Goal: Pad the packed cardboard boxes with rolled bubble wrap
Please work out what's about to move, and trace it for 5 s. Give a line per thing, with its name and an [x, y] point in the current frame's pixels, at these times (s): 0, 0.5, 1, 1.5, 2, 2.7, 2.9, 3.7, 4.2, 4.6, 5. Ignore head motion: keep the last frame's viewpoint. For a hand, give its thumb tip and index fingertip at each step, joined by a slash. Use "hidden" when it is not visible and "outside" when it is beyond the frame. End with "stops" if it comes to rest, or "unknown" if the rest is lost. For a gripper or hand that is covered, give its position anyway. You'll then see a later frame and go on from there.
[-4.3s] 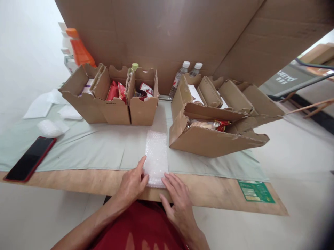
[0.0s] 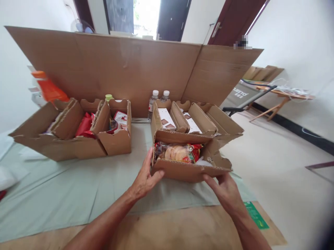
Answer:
cardboard box with rice crackers: [187, 160] [174, 161] [146, 183] [155, 170] [149, 156] [143, 127] [139, 120] stops
cardboard box with dark red pouch: [115, 129] [115, 129] [115, 129] [115, 129] [115, 129] [115, 129] [115, 129] [107, 147] [150, 184] [161, 162] [174, 153]
left hand: [165, 170]/[156, 148] [133, 189]/[125, 155] [114, 172]/[115, 154] [151, 216]/[139, 179] [139, 190]/[136, 169] [141, 156]/[141, 149] [142, 164]/[143, 154] [82, 226]/[93, 216] [98, 209]/[96, 186] [134, 192]/[126, 165] [141, 190]/[134, 162]
right hand: [204, 175]/[205, 167] [197, 188]/[201, 179] [171, 223]/[179, 202] [169, 204]/[172, 191] [163, 182]/[163, 184] [156, 166]/[153, 166] [154, 166]/[151, 167] [118, 169]/[116, 172] [178, 228]/[185, 197] [174, 181]/[177, 171] [180, 173]/[184, 165]

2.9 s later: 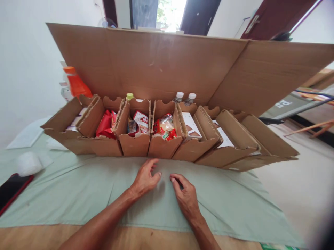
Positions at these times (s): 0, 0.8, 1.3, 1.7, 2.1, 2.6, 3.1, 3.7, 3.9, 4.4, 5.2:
cardboard box with dark red pouch: [136, 129] [128, 152] [169, 199] [184, 177] [201, 168] [188, 168] stops
bubble wrap strip: [32, 163] [32, 163] [32, 163] [32, 163] [32, 163] [33, 158] [74, 195] [141, 243] [165, 233] [164, 221] [166, 228]
left hand: [159, 173]/[160, 162] [96, 234]/[107, 223] [113, 218]/[111, 189] [152, 206]/[143, 172] [158, 204]/[151, 170] [37, 162]/[20, 155] [43, 220]/[57, 183] outside/[132, 196] [125, 228]/[134, 225] [99, 209]/[101, 212] [129, 217]/[132, 218]
right hand: [173, 177]/[168, 178] [138, 179]/[135, 181] outside/[212, 226] [198, 201]/[200, 189] [204, 192]/[208, 182] unknown

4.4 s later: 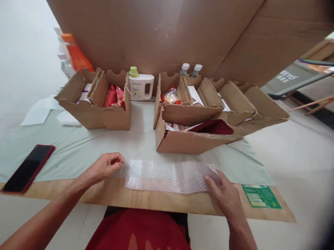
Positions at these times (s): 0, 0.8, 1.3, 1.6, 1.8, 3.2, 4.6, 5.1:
bubble wrap strip: [171, 176] [175, 180] [178, 179] [171, 179] [170, 179] [127, 171] [126, 164] [129, 168]
left hand: [121, 164]/[122, 167] [144, 172]/[146, 173] [143, 169]/[149, 161] [151, 186]/[158, 172] [128, 176]/[132, 163] [116, 194]/[125, 187] [116, 186]/[122, 182] [118, 190]/[125, 182]
right hand: [209, 175]/[209, 171] [246, 192]/[245, 186] [212, 178]/[217, 171] [182, 184]/[180, 173] [216, 189]/[217, 181] [143, 199]/[132, 195] [138, 187]/[134, 182] [138, 187]/[130, 185]

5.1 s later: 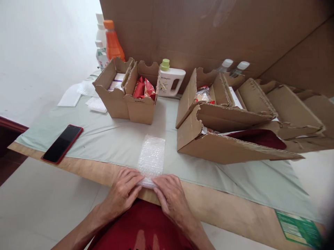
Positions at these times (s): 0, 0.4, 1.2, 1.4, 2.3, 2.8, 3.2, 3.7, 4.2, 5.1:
cardboard box with dark red pouch: [232, 138] [232, 138] [232, 138] [232, 138] [235, 146] [232, 146] [231, 141] [184, 157] [195, 158] [181, 138]
bubble wrap strip: [151, 164] [150, 162] [148, 181] [155, 184] [270, 144] [217, 147] [172, 92] stops
left hand: [139, 183]/[146, 178] [143, 178]/[146, 170] [146, 181]/[148, 173] [152, 184]/[152, 174] [208, 151]/[221, 153] [205, 151]/[223, 154] [194, 152]/[185, 124] [166, 167]/[157, 147] [171, 162]/[160, 133] unknown
right hand: [158, 185]/[151, 182] [160, 181]/[153, 176] [156, 188]/[152, 180] [163, 192]/[169, 171] [291, 146]/[274, 146] [228, 149]/[229, 150] [283, 171]/[292, 156] [223, 181]/[217, 168] [212, 201]/[215, 188] [188, 172]/[188, 163]

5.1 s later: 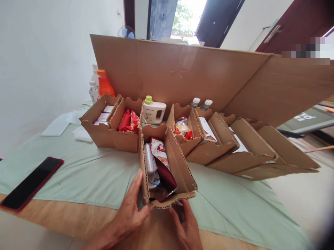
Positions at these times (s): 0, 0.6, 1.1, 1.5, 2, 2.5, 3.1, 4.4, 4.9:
cardboard box with dark red pouch: [163, 167] [155, 136] [156, 133] [157, 131] [157, 122] stops
cardboard box with red snack bags: [127, 125] [127, 125] [127, 125] [127, 125] [127, 125] [129, 165] [162, 192] [181, 165] [181, 165]
right hand: [171, 207]/[172, 196] [168, 176]/[164, 167] [184, 146]/[181, 143] [185, 148]/[182, 146] [142, 145]/[138, 130] [153, 189]/[144, 187] [178, 231]/[182, 214] unknown

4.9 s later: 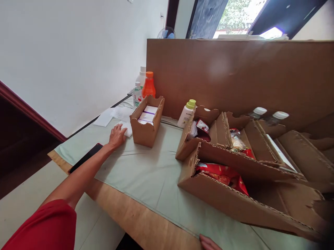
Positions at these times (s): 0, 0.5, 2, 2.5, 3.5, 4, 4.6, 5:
short bubble wrap sheet: [126, 128] [132, 189] [210, 238] [210, 241] [160, 215] [157, 200] [156, 207] [154, 208]
left hand: [125, 135]/[128, 131] [124, 186]/[129, 183] [186, 226]/[194, 229] [173, 209]/[176, 203] outside/[165, 239] [147, 216]/[152, 201] [147, 217]/[152, 209] [147, 225]/[153, 214]

